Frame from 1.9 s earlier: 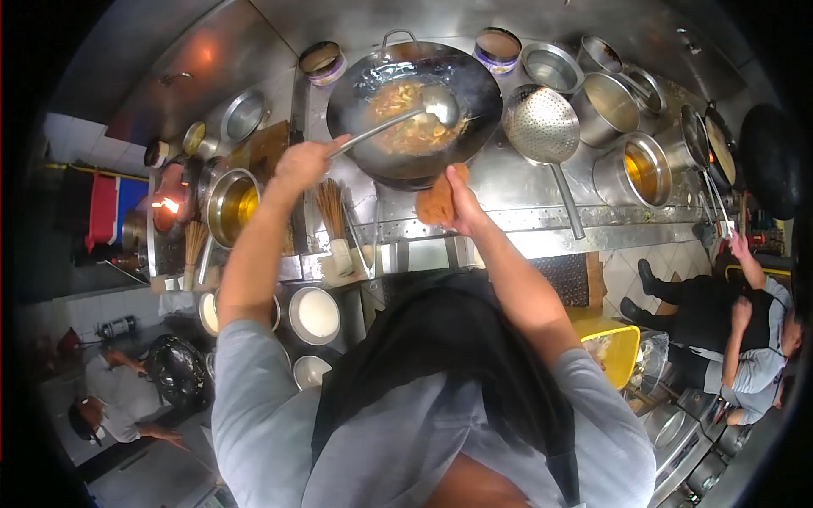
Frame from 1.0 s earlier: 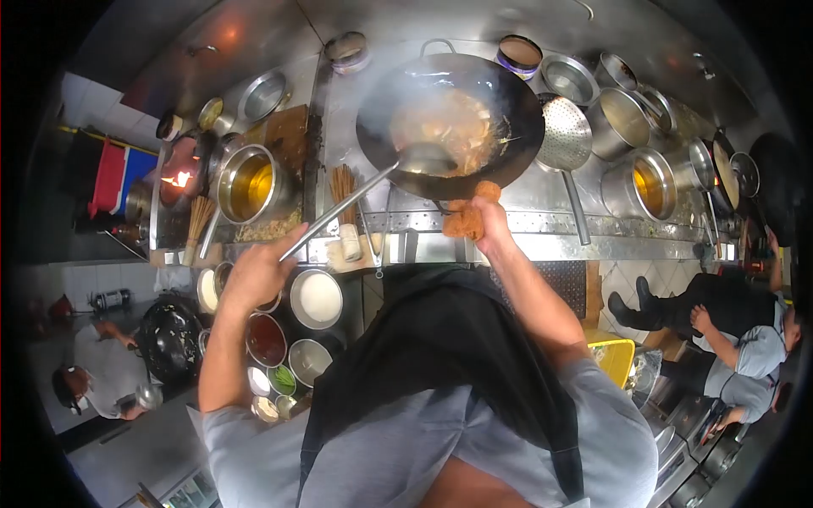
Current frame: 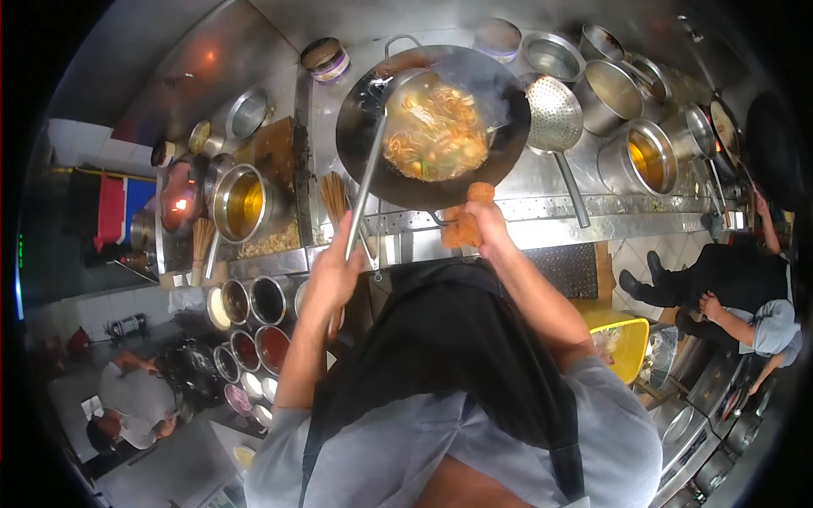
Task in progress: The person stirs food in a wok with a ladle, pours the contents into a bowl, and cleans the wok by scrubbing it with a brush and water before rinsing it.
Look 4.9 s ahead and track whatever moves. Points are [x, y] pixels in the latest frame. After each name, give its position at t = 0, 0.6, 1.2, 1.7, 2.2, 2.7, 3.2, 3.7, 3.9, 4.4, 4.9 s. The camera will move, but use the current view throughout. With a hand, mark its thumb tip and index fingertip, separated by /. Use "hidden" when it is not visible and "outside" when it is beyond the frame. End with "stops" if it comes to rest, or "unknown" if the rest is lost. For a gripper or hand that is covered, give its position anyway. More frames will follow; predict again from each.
black wok: [433, 127] [412, 107] [411, 100] [442, 131] [456, 162] [451, 303] [475, 374] [464, 254] [467, 192] [440, 158] [446, 181]
long steel ladle: [371, 171] [373, 136] [336, 140] [354, 143] [496, 240] [519, 380] [520, 442] [471, 347] [453, 272] [462, 193] [492, 176]
orange cloth: [465, 221] [446, 183] [440, 177] [505, 221] [555, 213] [565, 258] [567, 314] [573, 246] [569, 203] hidden hidden
left hand: [358, 248]/[345, 210] [338, 176]/[348, 144] [349, 215]/[336, 197] [339, 202]/[329, 172] [524, 293]/[495, 272] [576, 399]/[539, 402] [574, 431]/[545, 447] [510, 358]/[480, 360] [485, 292]/[474, 286] [466, 226]/[461, 218] [473, 356]/[484, 360]
right hand: [464, 205]/[462, 199] [444, 165]/[439, 163] [435, 162]/[431, 159] [498, 204]/[490, 197] [545, 204]/[533, 201] [553, 261]/[541, 260] [553, 320]/[543, 322] [562, 250]/[544, 246] [556, 211]/[539, 210] [508, 189]/[501, 191] [494, 211]/[494, 210]

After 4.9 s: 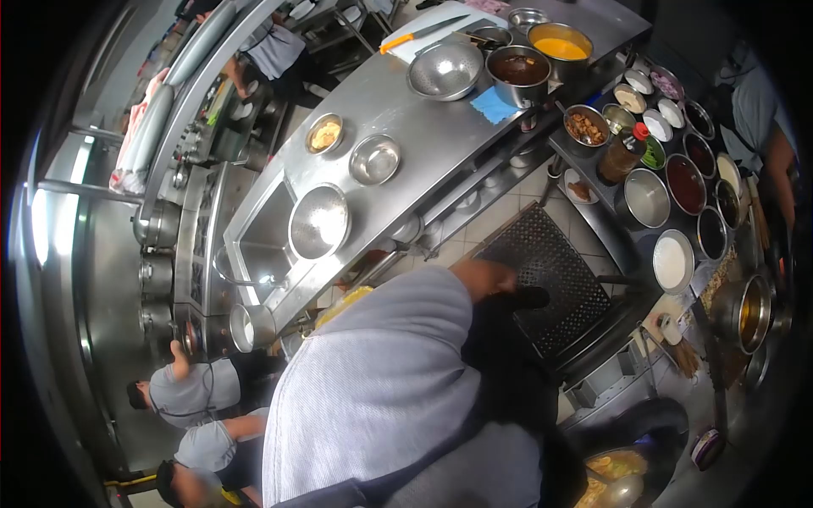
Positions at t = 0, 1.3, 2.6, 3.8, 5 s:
black wok: [625, 460] [612, 484] [614, 468] [635, 400] [622, 416]
orange cloth: hidden [535, 484] [539, 470] [557, 399] [535, 410]
left hand: [510, 289]/[499, 292] [521, 383]/[522, 385] [510, 265]/[510, 262] [505, 242]/[511, 240] [437, 207]/[448, 202]
right hand: [582, 457]/[579, 453] [548, 486]/[552, 476] [553, 478]/[555, 467] [563, 392]/[565, 377] [527, 411]/[550, 405]

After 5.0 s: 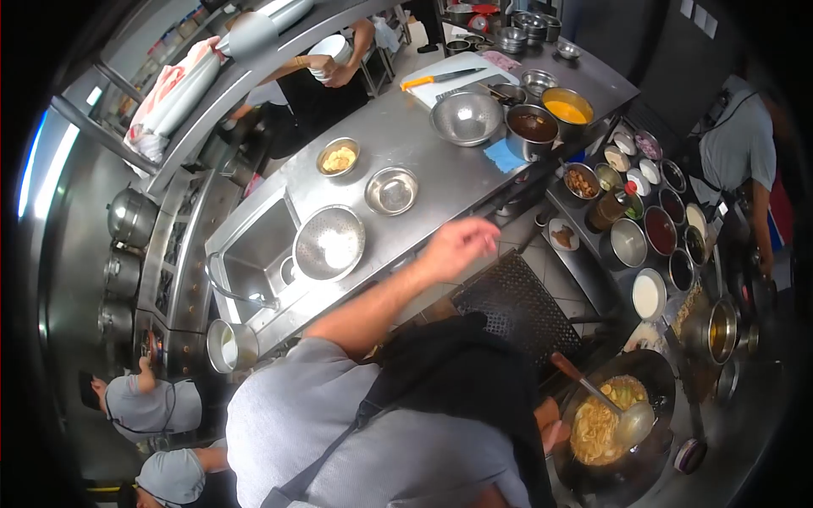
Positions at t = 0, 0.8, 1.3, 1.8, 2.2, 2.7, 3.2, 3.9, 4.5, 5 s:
black wok: [616, 425] [620, 425] [620, 425] [620, 425] [620, 423] [622, 422] [619, 427] [613, 417] [555, 342] [523, 330]
long steel ladle: [602, 398] [602, 398] [602, 398] [599, 395] [591, 390] [606, 377] [610, 394] [605, 332] [485, 332] [457, 318]
orange cloth: [547, 423] [550, 381] [547, 396] [538, 440] [557, 406] [552, 405] [542, 425] [534, 471] [509, 425] [490, 418]
left hand: [490, 235]/[499, 233] [535, 380]/[547, 360] [550, 391]/[565, 372] [608, 398]/[607, 393] [592, 376]/[579, 384] [578, 339]/[594, 336] [604, 375]/[622, 379] [566, 353]/[599, 345] [422, 382]/[450, 355] [390, 356]/[418, 335]
right hand: [541, 424]/[560, 417] [569, 393]/[600, 370] [572, 381]/[589, 373] [553, 444]/[556, 430] [575, 416]/[573, 402] [566, 410]/[570, 404] [556, 429]/[559, 422] [546, 466]/[551, 457] [520, 418]/[518, 408] [495, 410]/[498, 399]

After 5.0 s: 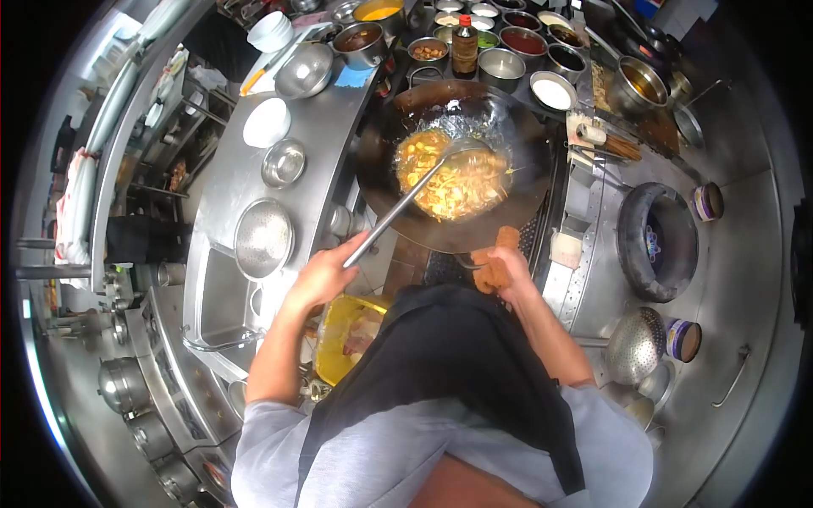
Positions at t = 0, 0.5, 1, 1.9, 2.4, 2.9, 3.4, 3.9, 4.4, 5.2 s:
black wok: [453, 166] [461, 178] [448, 169] [327, 57] [291, 49] [282, 39] [277, 34] [271, 42] [261, 50] [260, 50]
long steel ladle: [399, 208] [408, 258] [382, 254] [296, 96] [242, 96] [223, 107] [237, 129] [239, 137] [222, 124] [229, 118]
orange cloth: [494, 263] [485, 272] [485, 263] [409, 91] [357, 68] [336, 62] [330, 54] [325, 57] [317, 61] [316, 66]
left hand: [355, 264]/[363, 226] [399, 282]/[401, 261] [375, 282]/[385, 264] [303, 131]/[305, 122] [249, 121]/[253, 117] [228, 131]/[234, 129] [253, 147]/[252, 153] [266, 177]/[247, 169] [238, 158]/[225, 145] [245, 156]/[231, 145]
right hand: [491, 251]/[486, 242] [484, 258]/[484, 248] [481, 247]/[479, 243] [397, 82]/[392, 79] [346, 63]/[341, 61] [328, 57]/[325, 53] [322, 51]/[319, 45] [316, 54]/[313, 50] [308, 58]/[305, 53] [307, 62]/[305, 56]

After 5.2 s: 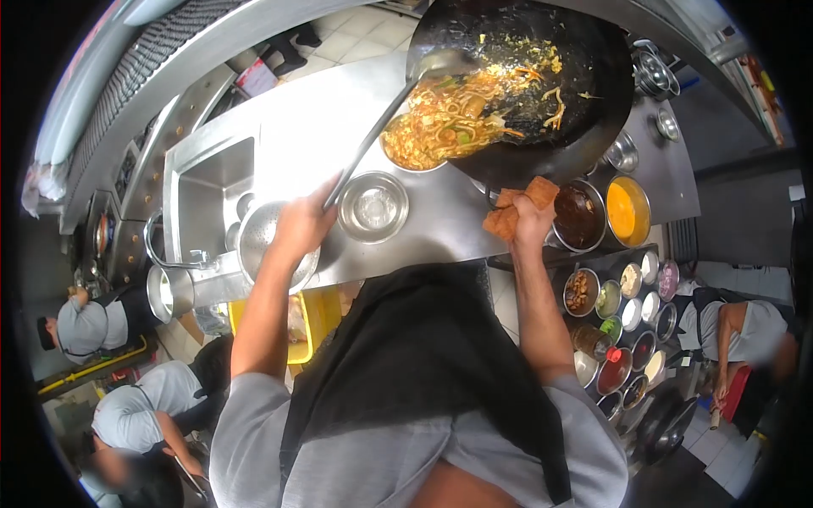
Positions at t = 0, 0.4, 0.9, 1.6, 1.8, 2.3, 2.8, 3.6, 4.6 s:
black wok: [521, 89] [512, 82] [509, 84] [508, 87] [505, 84] [503, 87] [505, 90] [504, 86] [514, 75]
long steel ladle: [371, 137] [361, 145] [411, 170] [440, 152] [455, 163] [444, 126] [404, 120] [349, 176] [381, 175]
left hand: [331, 208]/[336, 167] [332, 226]/[332, 188] [364, 238]/[369, 200] [396, 232]/[398, 194] [413, 236]/[414, 202] [409, 200]/[409, 158] [372, 204]/[373, 165] [312, 246]/[313, 209] [337, 246]/[341, 211]

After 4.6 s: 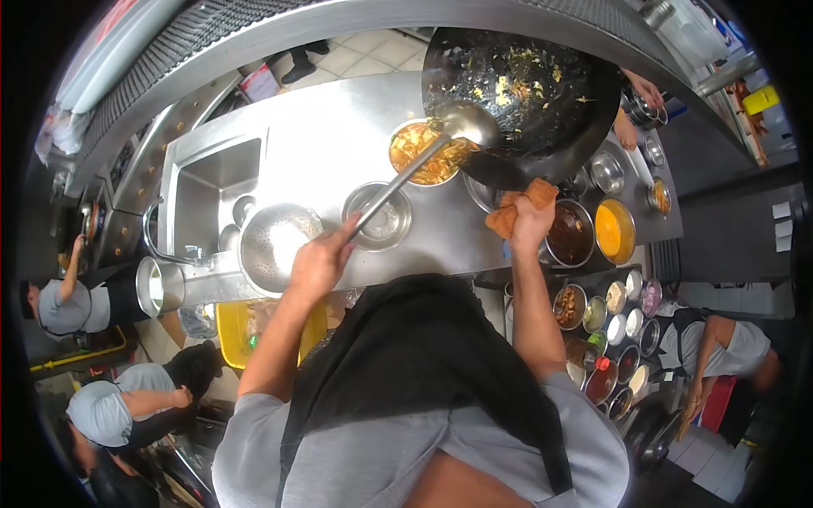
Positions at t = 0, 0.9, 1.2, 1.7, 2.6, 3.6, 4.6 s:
black wok: [522, 102] [535, 114] [562, 136] [593, 396] outside outside outside
long steel ladle: [398, 182] [342, 188] [442, 195] [531, 392] outside outside outside
orange cloth: [516, 210] [519, 222] [534, 255] [498, 468] outside [418, 481] [417, 477]
left hand: [349, 246]/[357, 212] [293, 251]/[302, 226] [371, 264]/[380, 233] [445, 390]/[463, 377] outside outside outside
right hand: [520, 195]/[532, 182] [524, 208]/[536, 197] [538, 242]/[552, 229] [513, 465]/[519, 451] outside [414, 484]/[404, 488] [395, 450]/[400, 446]

